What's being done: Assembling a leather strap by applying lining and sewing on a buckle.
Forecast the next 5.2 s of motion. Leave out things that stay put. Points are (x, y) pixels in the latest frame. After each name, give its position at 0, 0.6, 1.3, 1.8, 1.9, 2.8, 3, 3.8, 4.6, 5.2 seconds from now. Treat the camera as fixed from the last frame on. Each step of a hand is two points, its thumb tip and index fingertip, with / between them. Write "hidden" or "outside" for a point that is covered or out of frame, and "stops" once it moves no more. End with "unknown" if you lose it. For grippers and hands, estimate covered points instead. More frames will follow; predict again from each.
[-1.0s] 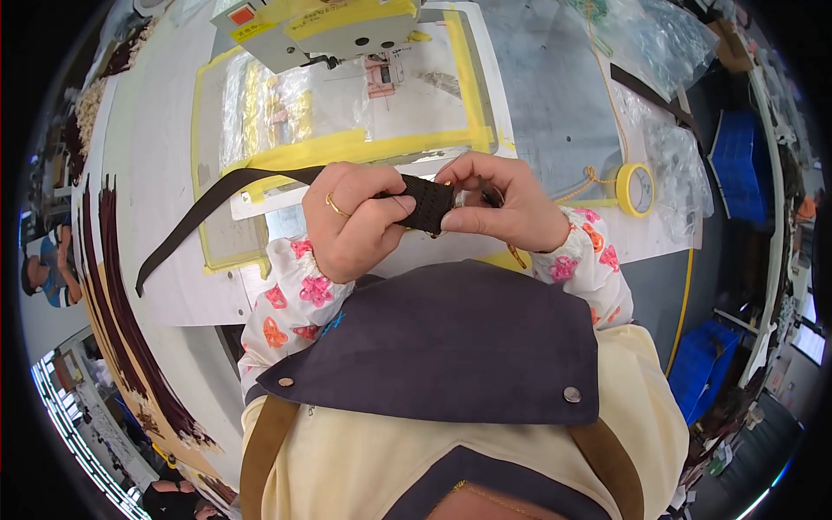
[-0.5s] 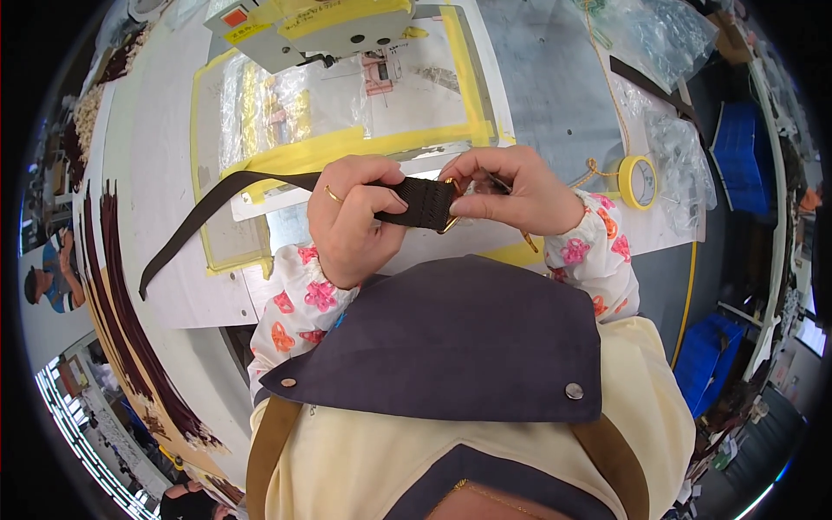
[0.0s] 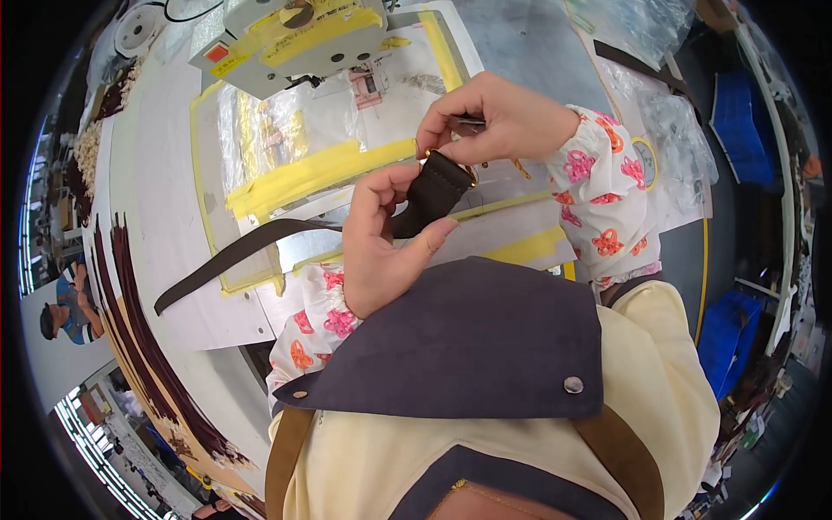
dark brown strap with gold buckle: (432, 192) (439, 191) (423, 183) (435, 195) (428, 189) (419, 206) (418, 199) (422, 216) (490, 326) (518, 368)
red-handled thread snips: (468, 123) (466, 117) (472, 136) (473, 154) (469, 152) hidden hidden (521, 146) stops
left hand: (453, 228)/(419, 173) (451, 219)/(414, 172) (420, 189)/(416, 171) (426, 186)/(433, 190) (418, 183)/(427, 185) (406, 194)/(416, 200) (405, 186)/(419, 196) (411, 211)/(436, 193) (484, 332)/(500, 311) (511, 382)/(528, 366)
right hand: (448, 155)/(429, 155) (443, 156)/(431, 151) (444, 159)/(436, 160) (452, 187)/(451, 176) (450, 182)/(448, 171) (450, 174)/(447, 178) (463, 149)/(463, 152) (455, 169)/(437, 137) (515, 282)/(509, 290) (568, 306)/(548, 323)

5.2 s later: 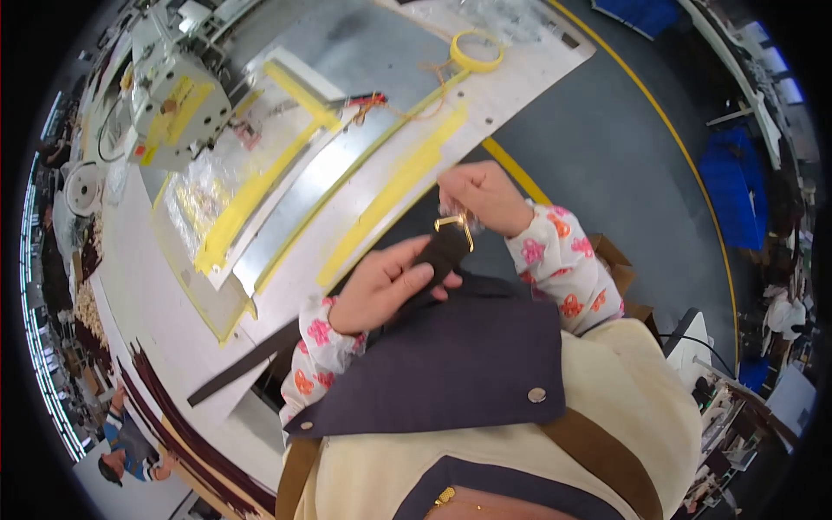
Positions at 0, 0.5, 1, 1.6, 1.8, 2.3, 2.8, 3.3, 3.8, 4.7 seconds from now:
dark brown strap with gold buckle: (439, 255) (548, 229) (683, 151) (659, 99) (661, 70) (631, 20) outside outside outside outside
left hand: (429, 265)/(449, 249) (500, 280)/(507, 275) (665, 156)/(670, 149) (662, 98)/(676, 92) (659, 77)/(673, 75) (626, 12)/(628, 8) outside outside outside (543, 1)/(535, 5)
right hand: (443, 172)/(448, 203) (664, 140)/(656, 159) (691, 194)/(684, 203) (667, 105)/(652, 111) (659, 72)/(640, 68) (641, 24)/(639, 25) outside outside outside outside

